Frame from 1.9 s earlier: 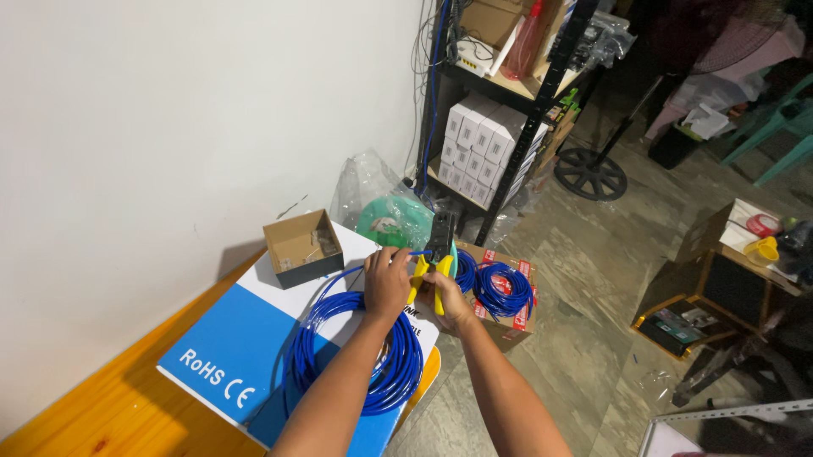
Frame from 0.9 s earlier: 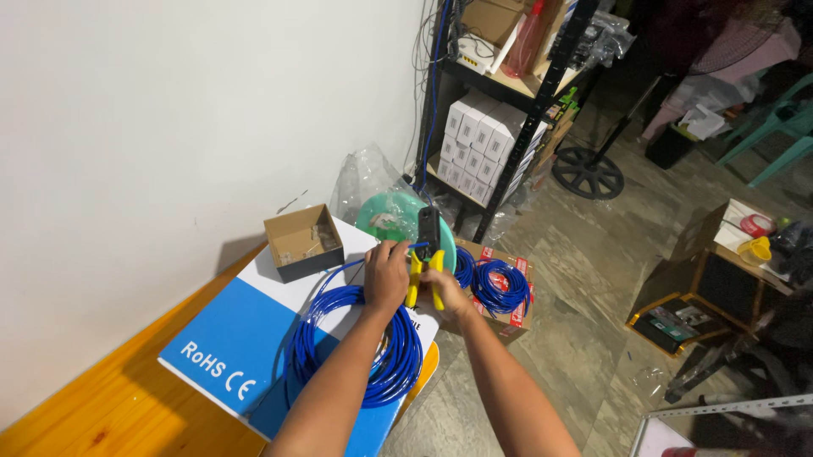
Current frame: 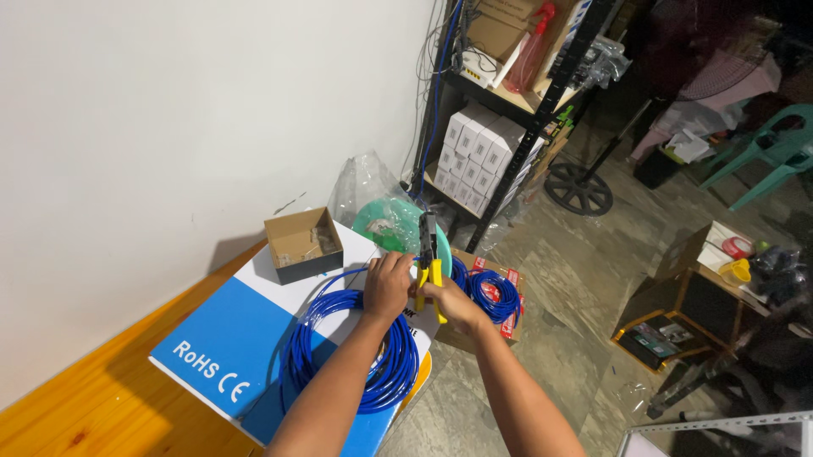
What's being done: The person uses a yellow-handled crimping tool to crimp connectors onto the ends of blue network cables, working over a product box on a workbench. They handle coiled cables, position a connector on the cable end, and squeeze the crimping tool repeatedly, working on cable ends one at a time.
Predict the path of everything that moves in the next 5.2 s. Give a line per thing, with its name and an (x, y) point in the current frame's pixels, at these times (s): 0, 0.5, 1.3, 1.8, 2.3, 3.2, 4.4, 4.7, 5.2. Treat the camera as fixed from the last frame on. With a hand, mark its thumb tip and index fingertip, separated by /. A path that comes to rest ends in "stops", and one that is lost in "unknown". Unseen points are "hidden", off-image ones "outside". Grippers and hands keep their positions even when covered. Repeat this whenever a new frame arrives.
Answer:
yellow-handled crimping tool: (429, 264) (425, 267) (425, 269) (426, 271) (426, 272) (428, 272) (430, 275) (462, 257) (437, 295)
right hand: (421, 290)/(411, 288) (418, 291)/(416, 283) (418, 293)/(416, 291) (419, 291)/(416, 292) (423, 291)/(419, 295) (423, 287)/(421, 296) (444, 300)/(445, 262) (446, 275)/(470, 250) (422, 318)/(451, 283)

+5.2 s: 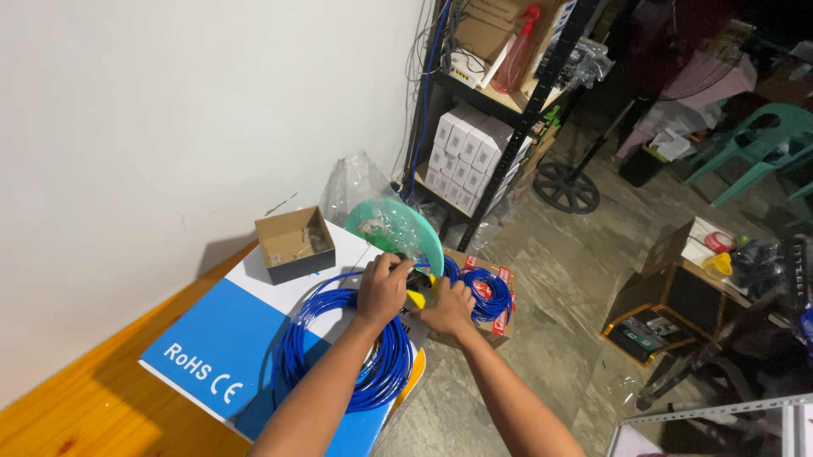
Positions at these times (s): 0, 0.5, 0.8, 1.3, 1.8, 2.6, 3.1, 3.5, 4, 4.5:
right hand: (410, 314)/(439, 280) (431, 278)/(436, 266) (435, 263)/(432, 265) (428, 262)/(420, 265) (423, 262)/(412, 259) (426, 274)/(425, 269) (423, 254)/(417, 253) (420, 255)/(414, 251) (421, 268)/(418, 253) (409, 265)/(405, 255)

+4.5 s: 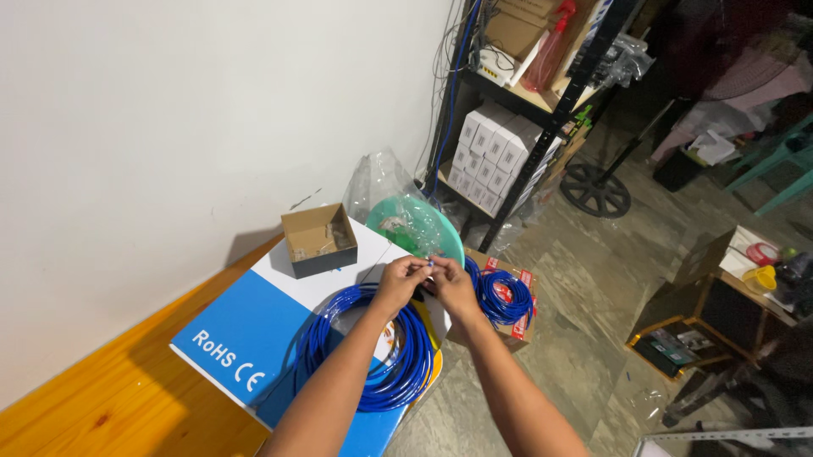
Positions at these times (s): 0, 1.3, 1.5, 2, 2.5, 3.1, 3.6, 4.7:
left hand: (435, 266)/(436, 264) (444, 287)/(443, 285) (443, 288)/(443, 287) (442, 288)/(441, 285) (443, 296)/(442, 291) (442, 297)/(443, 289) (439, 283)/(440, 276) (440, 279)/(443, 278)
right hand: (431, 263)/(427, 253) (462, 291)/(451, 286) (463, 289)/(451, 285) (464, 293)/(452, 286) (457, 297)/(451, 292) (459, 297)/(453, 291) (455, 286)/(453, 280) (435, 257)/(431, 263)

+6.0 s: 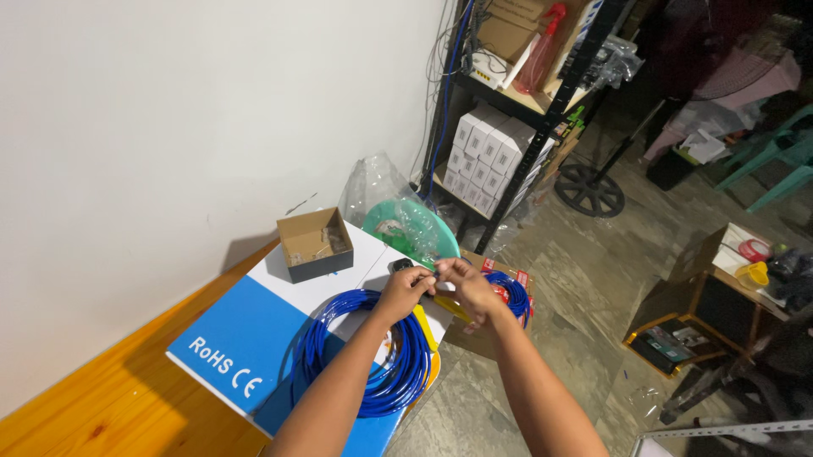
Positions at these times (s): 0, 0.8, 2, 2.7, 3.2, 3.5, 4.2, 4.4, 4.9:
right hand: (441, 265)/(436, 267) (493, 287)/(499, 289) (441, 281)/(443, 261) (441, 284)/(443, 266) (446, 280)/(442, 265) (443, 291)/(429, 274) (446, 291)/(431, 270) (448, 292)/(431, 275) (457, 287)/(447, 257)

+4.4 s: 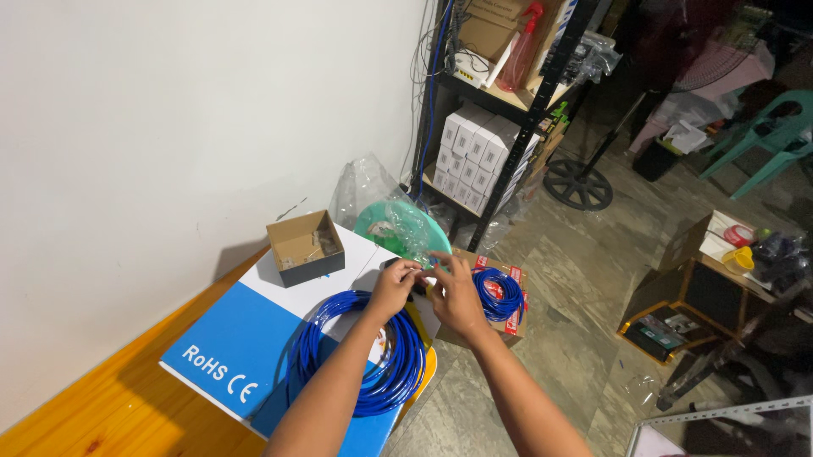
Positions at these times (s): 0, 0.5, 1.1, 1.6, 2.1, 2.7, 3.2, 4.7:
left hand: (422, 268)/(426, 261) (423, 266)/(428, 267) (423, 267)/(416, 264) (416, 265)/(408, 254) (414, 267)/(423, 256) (413, 259)/(421, 254) (420, 263)/(423, 261) (419, 271)/(420, 266)
right hand: (439, 288)/(421, 272) (448, 283)/(437, 254) (430, 282)/(417, 258) (422, 278)/(413, 262) (417, 267)/(416, 260) (416, 269)/(418, 264) (420, 274)/(421, 269) (421, 345)/(437, 287)

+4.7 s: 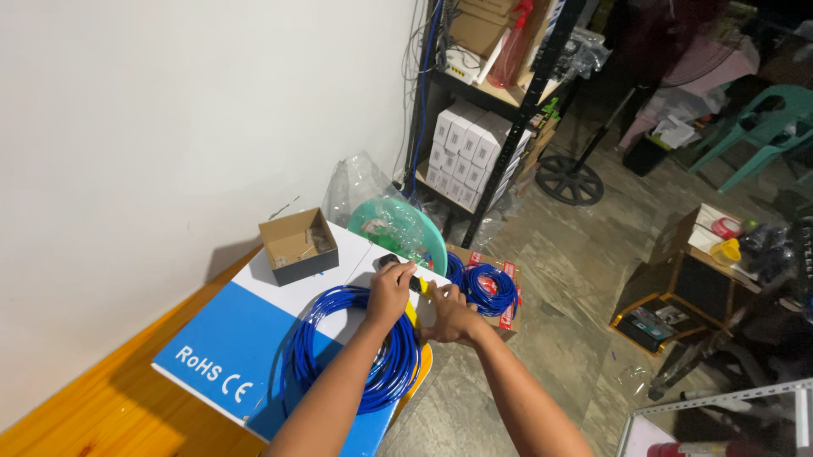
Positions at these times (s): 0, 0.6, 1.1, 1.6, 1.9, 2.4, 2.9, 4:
yellow-handled crimping tool: (414, 287) (434, 299) (494, 306) (487, 297) (477, 299) (469, 302) (467, 302) (483, 299)
large coil of blue network cable: (351, 349) (353, 348) (372, 352) stops
left hand: (414, 267)/(415, 261) (419, 277)/(427, 263) (457, 289)/(460, 286) (460, 303)/(463, 299) (458, 305)/(461, 301) (455, 302)/(456, 306) (454, 302)/(452, 310) (456, 293)/(460, 287)
right hand: (417, 341)/(431, 282) (432, 342)/(459, 286) (490, 336)/(471, 327) (481, 328)/(474, 302) (472, 330)/(460, 311) (464, 330)/(458, 312) (457, 328)/(460, 314) (469, 328)/(493, 312)

